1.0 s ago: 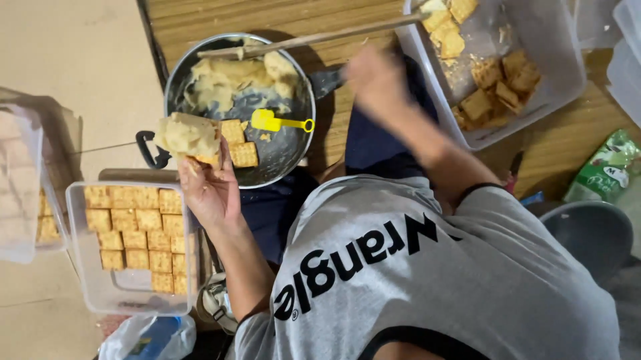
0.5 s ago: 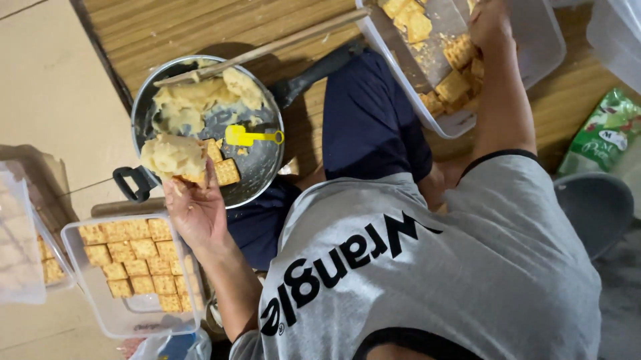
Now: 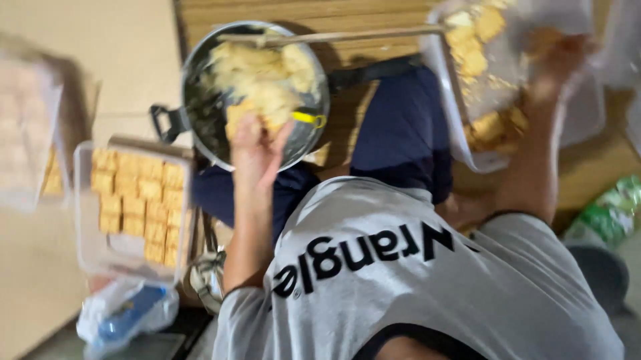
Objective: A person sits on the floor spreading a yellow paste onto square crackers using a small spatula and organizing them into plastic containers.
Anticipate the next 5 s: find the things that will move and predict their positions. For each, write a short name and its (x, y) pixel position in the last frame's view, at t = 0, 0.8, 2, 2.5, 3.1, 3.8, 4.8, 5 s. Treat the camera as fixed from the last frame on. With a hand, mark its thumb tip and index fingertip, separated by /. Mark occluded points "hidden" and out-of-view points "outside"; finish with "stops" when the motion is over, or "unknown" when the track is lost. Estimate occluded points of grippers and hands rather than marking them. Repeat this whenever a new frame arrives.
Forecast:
square cracker topped with yellow paste: (256, 111) (237, 132) (230, 146) (228, 148) (226, 140) (209, 149) (226, 143) (227, 144)
plain square cracker: (546, 45) (257, 132) (239, 157) (238, 159) (234, 151) (202, 146) (220, 142) (221, 143)
small yellow spatula: (299, 117) (299, 117) hidden hidden hidden (269, 113) (263, 128) (264, 127)
left hand: (249, 120)/(257, 115) (234, 150)/(237, 121) (242, 169)/(220, 148) (244, 168)/(219, 148) (244, 162)/(222, 137) (206, 147)/(208, 141) (238, 147)/(211, 135) (240, 150)/(214, 135)
right hand: (568, 40)/(551, 38) (265, 129)/(270, 114) (259, 164)/(256, 133) (256, 172)/(253, 137) (255, 161)/(254, 137) (278, 119)/(270, 107) (253, 141)/(260, 134) (253, 138)/(263, 132)

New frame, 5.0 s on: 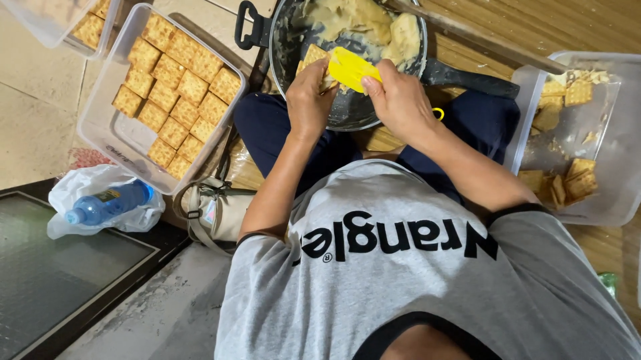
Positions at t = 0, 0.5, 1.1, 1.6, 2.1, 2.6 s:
square cracker topped with yellow paste: (330, 77) (340, 81) (347, 73) (342, 78) (346, 83) (336, 80)
plain square cracker: (324, 73) (335, 76) (344, 66) (337, 73) (342, 78) (333, 76)
small yellow spatula: (373, 79) (387, 75) (396, 68) (394, 69) (395, 75) (421, 87)
left hand: (334, 90)/(326, 61) (339, 95)/(334, 67) (349, 84)/(337, 60) (347, 86)/(335, 68) (353, 89)/(343, 68) (338, 78)/(329, 69)
right hand: (369, 82)/(381, 81) (384, 80)/(394, 79) (394, 73)/(402, 76) (391, 74)/(399, 73) (393, 81)/(402, 83) (422, 90)/(429, 93)

